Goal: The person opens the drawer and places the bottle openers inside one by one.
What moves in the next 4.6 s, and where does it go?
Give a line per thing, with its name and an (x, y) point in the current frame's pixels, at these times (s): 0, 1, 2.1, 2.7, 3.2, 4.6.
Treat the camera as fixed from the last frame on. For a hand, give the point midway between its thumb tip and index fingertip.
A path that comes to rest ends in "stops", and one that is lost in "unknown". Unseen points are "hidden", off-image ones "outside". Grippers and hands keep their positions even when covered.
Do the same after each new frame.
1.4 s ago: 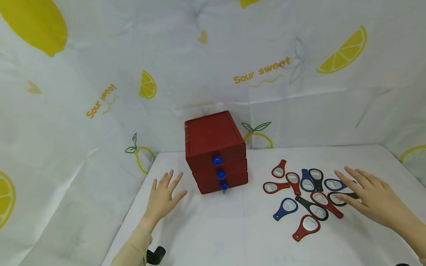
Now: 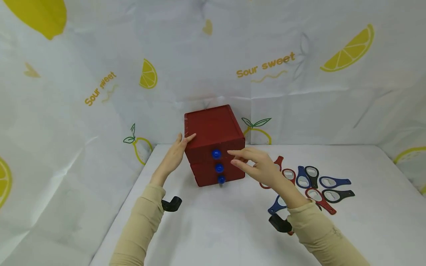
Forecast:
red top drawer with blue knob: (216, 150) (215, 151) (218, 161) (220, 165) (221, 168) (222, 171)
right hand: (238, 160) (221, 155) (224, 168) (226, 178) (229, 186) (229, 192)

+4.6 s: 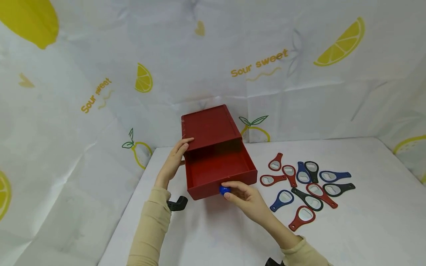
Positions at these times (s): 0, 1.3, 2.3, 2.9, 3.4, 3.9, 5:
blue bottle opener: (282, 199) (282, 199) (282, 199) (281, 199) (281, 191) (287, 170) (255, 140)
right hand: (228, 192) (276, 187) (288, 197) (289, 200) (292, 191) (297, 171) (267, 141)

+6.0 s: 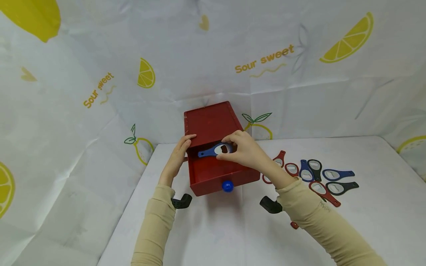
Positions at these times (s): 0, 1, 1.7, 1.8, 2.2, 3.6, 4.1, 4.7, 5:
blue bottle opener: (216, 151) (219, 164) (220, 168) (220, 168) (223, 168) stops
red bottle opener: (296, 224) (296, 224) (296, 224) (296, 224) (296, 224) (296, 224) (296, 224) (296, 224) (323, 221)
right hand: (225, 151) (227, 163) (228, 164) (227, 163) (226, 159) (289, 163) (307, 188) (312, 212) (312, 215)

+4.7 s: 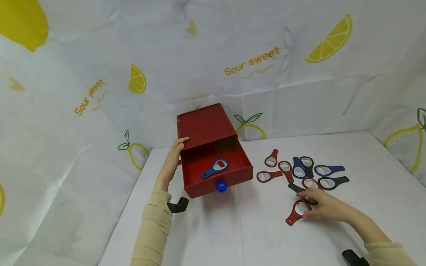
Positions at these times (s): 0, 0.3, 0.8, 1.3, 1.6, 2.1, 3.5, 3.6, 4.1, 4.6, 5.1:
red bottle opener: (299, 211) (300, 211) (297, 211) (297, 200) (298, 187) (289, 159) (213, 153) (212, 157) (214, 164) (216, 168) (216, 169)
right hand: (304, 208) (305, 211) (304, 213) (307, 202) (307, 189) (299, 161) (222, 153) (220, 158) (221, 163) stops

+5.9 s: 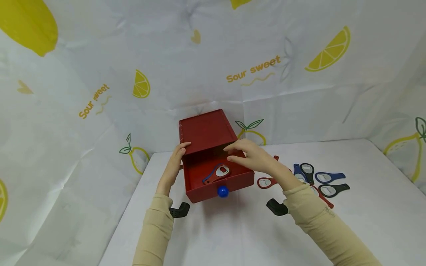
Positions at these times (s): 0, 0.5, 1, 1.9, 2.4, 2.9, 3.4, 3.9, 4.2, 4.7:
red bottle opener: (268, 182) (268, 182) (268, 182) (268, 182) (270, 182) (269, 181) (268, 180) (269, 166) (268, 156) (254, 147)
right hand: (232, 155) (260, 150) (273, 157) (274, 179) (274, 183) (274, 184) (273, 183) (275, 170) (274, 159) (261, 150)

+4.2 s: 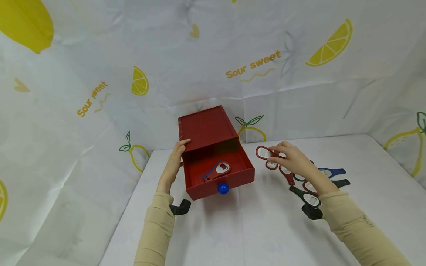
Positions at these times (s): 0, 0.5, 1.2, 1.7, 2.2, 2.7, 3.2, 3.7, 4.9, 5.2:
red bottle opener: (268, 154) (255, 144) (220, 146) (216, 160) (219, 168) stops
right hand: (275, 156) (261, 147) (225, 148) (219, 160) (223, 167) (223, 167) (226, 161) (243, 153) (311, 169) (317, 178)

